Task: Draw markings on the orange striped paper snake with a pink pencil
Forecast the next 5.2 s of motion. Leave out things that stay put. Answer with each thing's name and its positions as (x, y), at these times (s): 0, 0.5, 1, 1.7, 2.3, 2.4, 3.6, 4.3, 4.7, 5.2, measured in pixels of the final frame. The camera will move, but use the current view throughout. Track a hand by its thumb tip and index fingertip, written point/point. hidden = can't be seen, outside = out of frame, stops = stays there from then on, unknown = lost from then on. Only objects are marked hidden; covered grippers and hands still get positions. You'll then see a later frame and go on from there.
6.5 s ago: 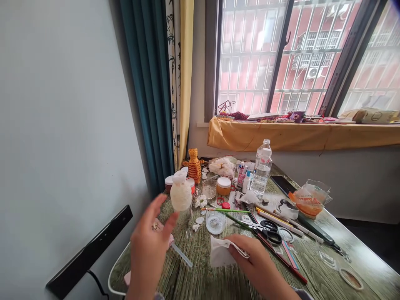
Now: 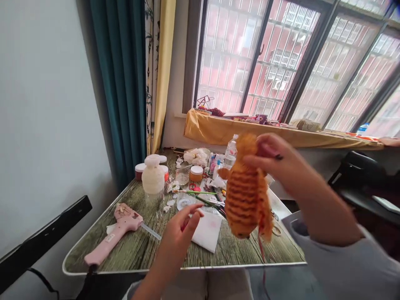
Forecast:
orange striped paper snake: (246, 187) (218, 218) (212, 216) (213, 219) stops
pink pencil: (274, 156) (226, 184) (259, 197) (252, 254) (238, 251) (237, 251) (235, 250) stops
left hand: (199, 212)/(202, 209) (215, 209)/(215, 215) (213, 207)/(210, 213) (213, 206)/(213, 216) (210, 210)/(213, 215) (209, 208)/(214, 215) (211, 209)/(213, 217) (210, 208)/(212, 218) stops
right hand: (241, 154)/(252, 149) (214, 184)/(217, 181) (250, 185)/(239, 188) (237, 237)/(238, 252) (231, 237)/(231, 251) (228, 237)/(232, 252) (232, 240)/(233, 254) (233, 239)/(232, 255) stops

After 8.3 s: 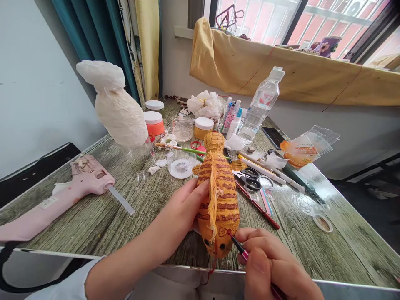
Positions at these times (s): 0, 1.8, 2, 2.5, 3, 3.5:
pink pencil: (258, 268) (258, 268) (257, 266) (311, 281) outside outside
left hand: (214, 177)/(220, 190) (216, 176)/(223, 189) (215, 176)/(219, 191) (212, 167)/(220, 184) (217, 172)/(211, 188) (223, 178)/(212, 185)
right hand: (255, 244)/(249, 277) (248, 239)/(253, 285) (238, 233)/(254, 267) (292, 240)/(285, 253) (280, 279)/(275, 281) (293, 299)/(267, 266)

